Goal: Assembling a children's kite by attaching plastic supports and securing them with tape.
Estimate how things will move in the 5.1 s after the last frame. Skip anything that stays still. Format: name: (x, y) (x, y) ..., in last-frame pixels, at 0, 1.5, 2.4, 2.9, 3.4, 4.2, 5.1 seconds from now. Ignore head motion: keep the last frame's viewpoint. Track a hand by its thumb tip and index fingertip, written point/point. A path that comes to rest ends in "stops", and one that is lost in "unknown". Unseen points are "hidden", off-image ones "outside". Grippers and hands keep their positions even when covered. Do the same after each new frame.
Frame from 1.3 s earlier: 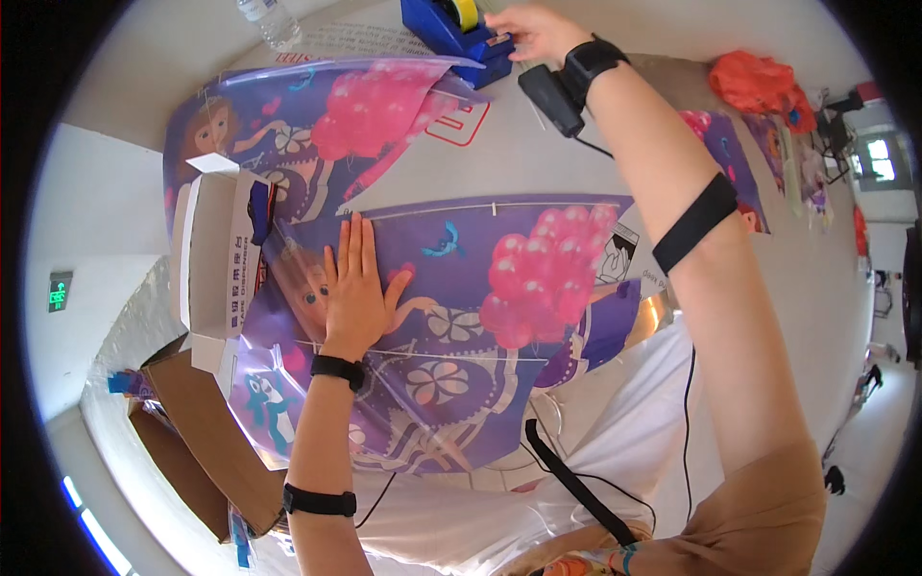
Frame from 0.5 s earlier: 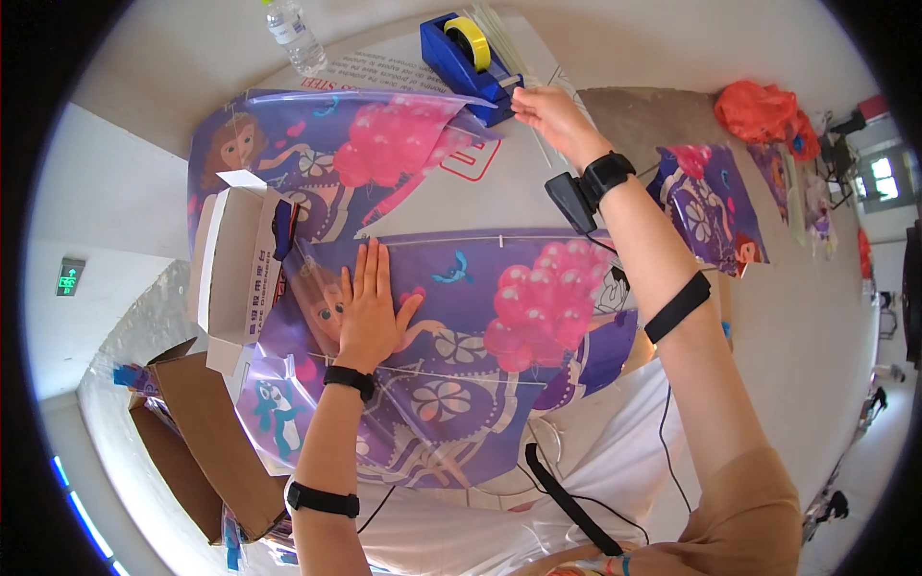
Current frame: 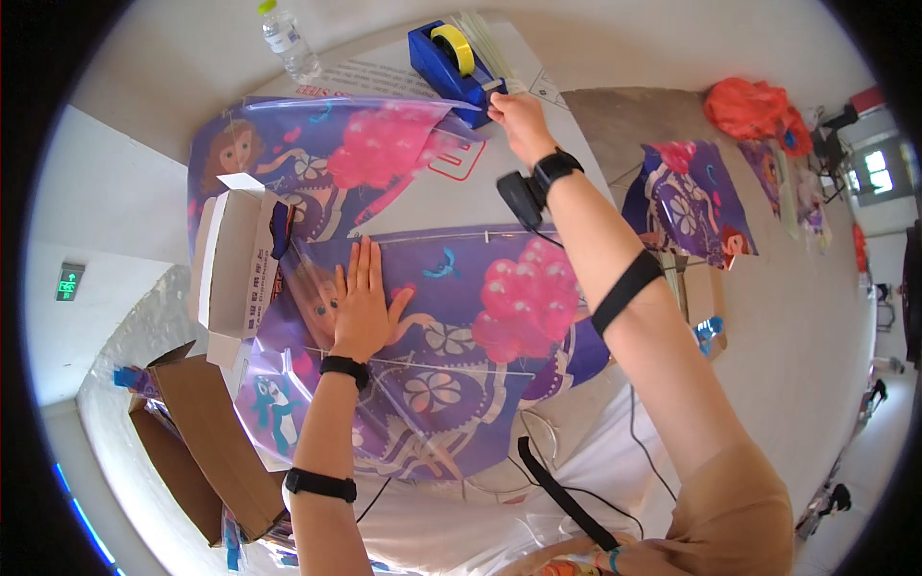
strip of clear tape: (493, 95) (543, 233) (545, 226) (546, 224) (544, 222) (541, 224) hidden
right hand: (490, 90)/(485, 99) (540, 229)/(562, 233) (543, 225)/(560, 229) (544, 224)/(559, 229) (539, 215)/(546, 222) (536, 223)/(554, 233) (610, 233)/(610, 231)

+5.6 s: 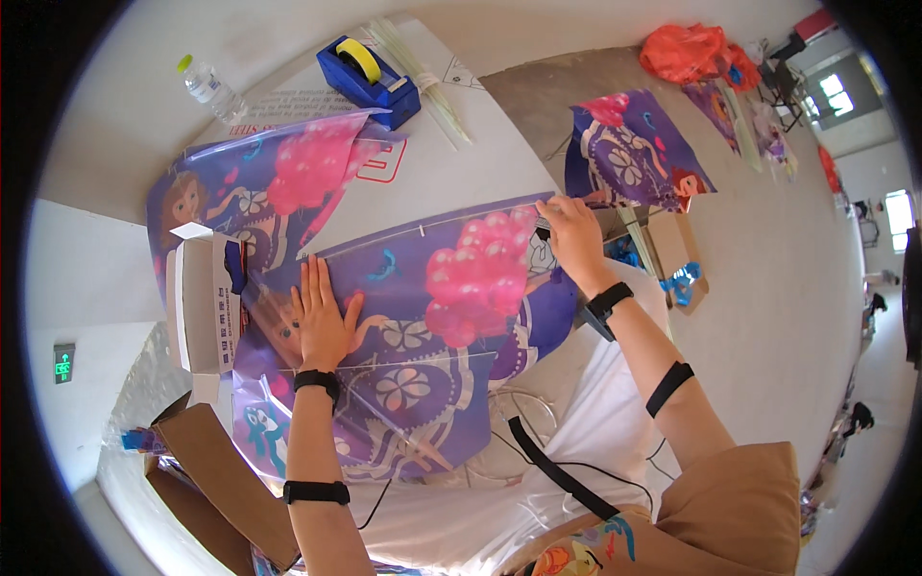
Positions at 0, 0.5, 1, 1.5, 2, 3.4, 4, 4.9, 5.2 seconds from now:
strip of clear tape: hidden hidden hidden hidden hidden (402, 88) (427, 144) (542, 198) (543, 199)
right hand: (554, 217)/(542, 210) (546, 224)/(522, 204) (557, 220)/(541, 193) (564, 220)/(554, 197) (397, 67)/(402, 59) (405, 93)/(421, 96) (435, 149)/(435, 149) (545, 201)/(545, 187) (547, 197)/(546, 184)

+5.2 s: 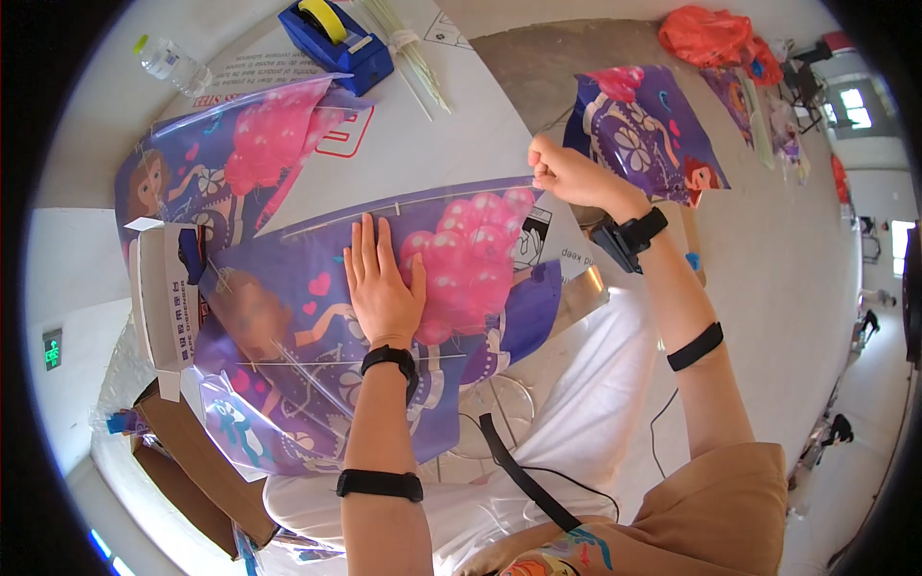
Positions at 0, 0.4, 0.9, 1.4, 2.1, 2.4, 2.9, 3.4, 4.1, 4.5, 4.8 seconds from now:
strip of clear tape: (533, 179) (533, 180) (538, 181) (552, 176) hidden hidden hidden hidden hidden hidden hidden
strip of clear tape: hidden hidden hidden hidden hidden hidden (385, 39) (383, 46) (364, 212) (355, 216) (349, 213)
right hand: (537, 177)/(538, 162) (531, 179)/(538, 157) (551, 173)/(581, 149) (545, 175)/(578, 171) (520, 120)/(534, 97) (361, 23)/(379, 37) (374, 28)/(393, 27) (381, 60)/(382, 66) (369, 221)/(390, 216) (372, 224)/(391, 225) (368, 226)/(383, 227)

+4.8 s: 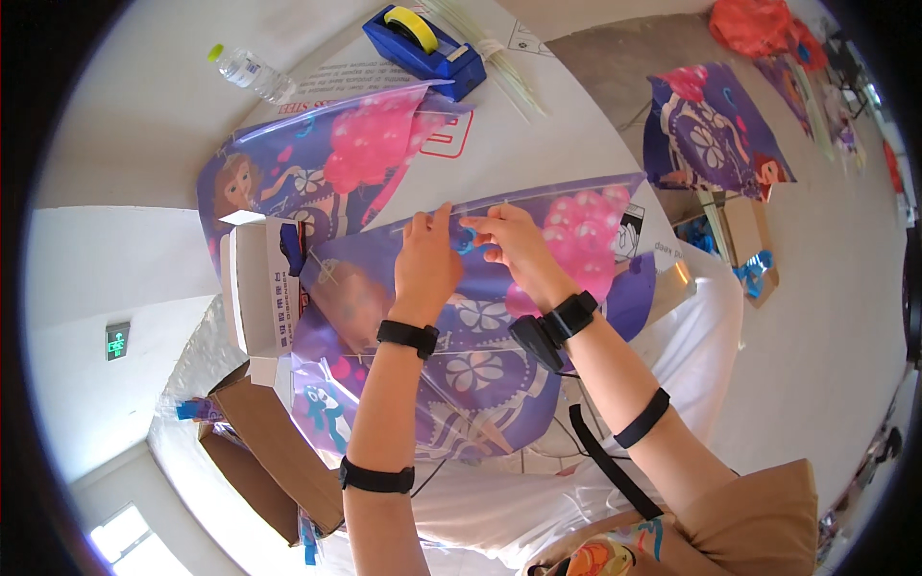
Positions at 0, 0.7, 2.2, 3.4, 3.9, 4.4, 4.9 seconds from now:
purple princess kite sheet: (421, 341) (421, 341) (421, 341) (424, 329) (440, 343) (442, 347) (399, 402)
thin white support rod with connector: (449, 351) (449, 351) (449, 351) (449, 351) (458, 306) (374, 368) (299, 423)
thin white support rod with connector: (506, 196) (506, 196) (506, 196) (521, 185) (508, 240) (467, 260) (382, 341)
strip of clear tape: (455, 210) (463, 212) (485, 200) hidden hidden hidden hidden
left hand: (442, 253)/(446, 204) (440, 257)/(460, 208) (491, 245)/(484, 203) (385, 265)/(371, 236) (458, 401)/(414, 377) (477, 392)/(443, 362) (298, 440)/(297, 422)
right hand: (475, 222)/(489, 223) (481, 227)/(485, 221) (508, 229)/(493, 200) (568, 200)/(550, 175) (540, 282)/(543, 275) (471, 306)/(472, 303) (339, 361)/(332, 362)

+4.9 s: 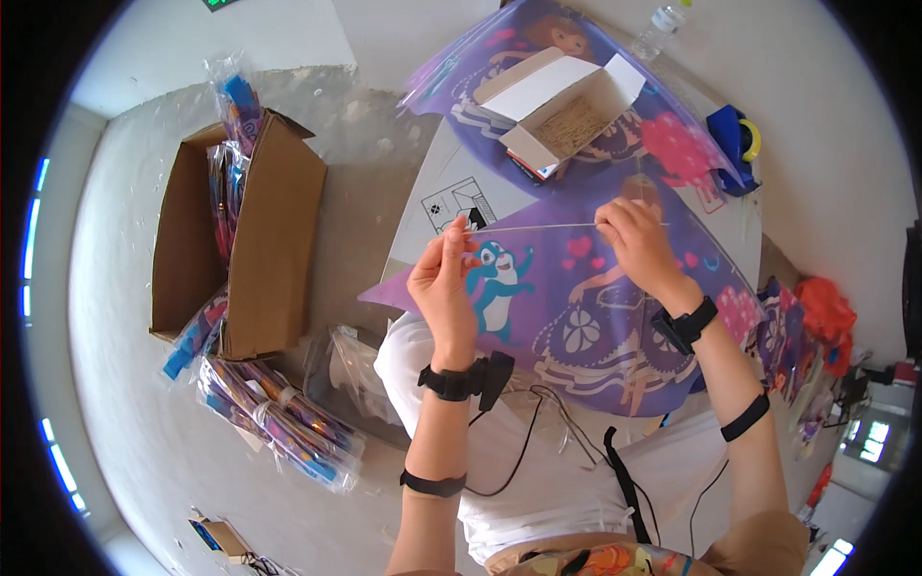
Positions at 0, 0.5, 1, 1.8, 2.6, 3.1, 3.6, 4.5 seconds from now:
purple princess kite sheet: (627, 300) (631, 303) (666, 305) (645, 299) stops
thin white support rod with connector: (565, 225) (525, 235) (634, 231) (545, 222) stops
left hand: (454, 233)/(462, 219) (542, 284)/(494, 248) (599, 284)/(575, 234) (539, 282)/(538, 253) (544, 262)/(545, 232) (547, 267)/(543, 236) (539, 264)/(534, 238) (542, 266)/(536, 239)
right hand: (603, 226)/(606, 221) (544, 228)/(542, 223) (661, 246)/(659, 229) (592, 222)/(592, 218) (600, 227)/(596, 224) (565, 240)/(559, 224) stops

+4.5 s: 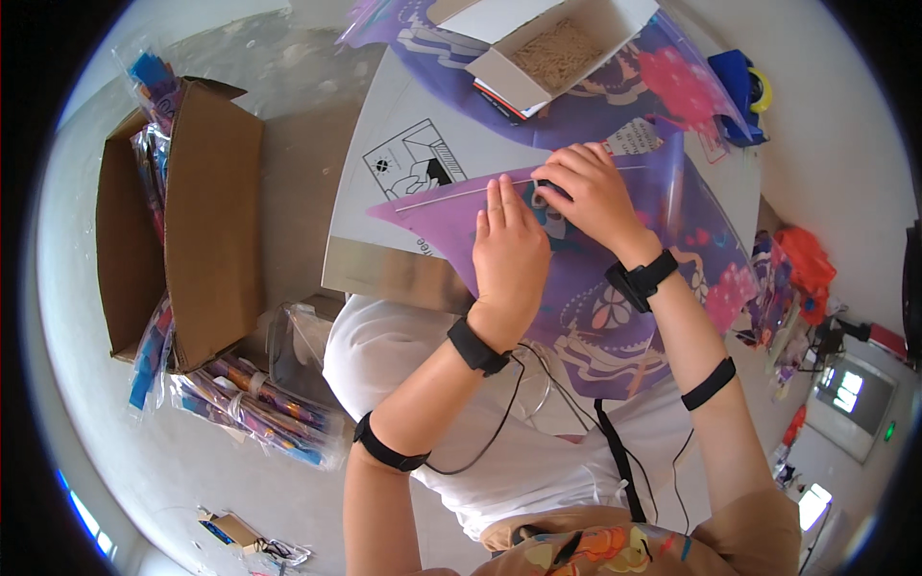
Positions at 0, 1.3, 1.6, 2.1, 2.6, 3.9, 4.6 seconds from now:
thin white support rod with connector: hidden hidden hidden (750, 241) (762, 270) stops
left hand: (518, 224)/(509, 192) (514, 226)/(505, 194) (503, 230)/(500, 194) (488, 233)/(495, 192) (496, 230)/(490, 187) (532, 245)/(499, 192) (533, 246)/(498, 186)
right hand: (542, 187)/(544, 177) (550, 186)/(551, 173) (638, 171)/(642, 149) (706, 240)/(714, 217) (708, 256)/(717, 232) (558, 204)/(549, 165) (564, 204)/(557, 169)

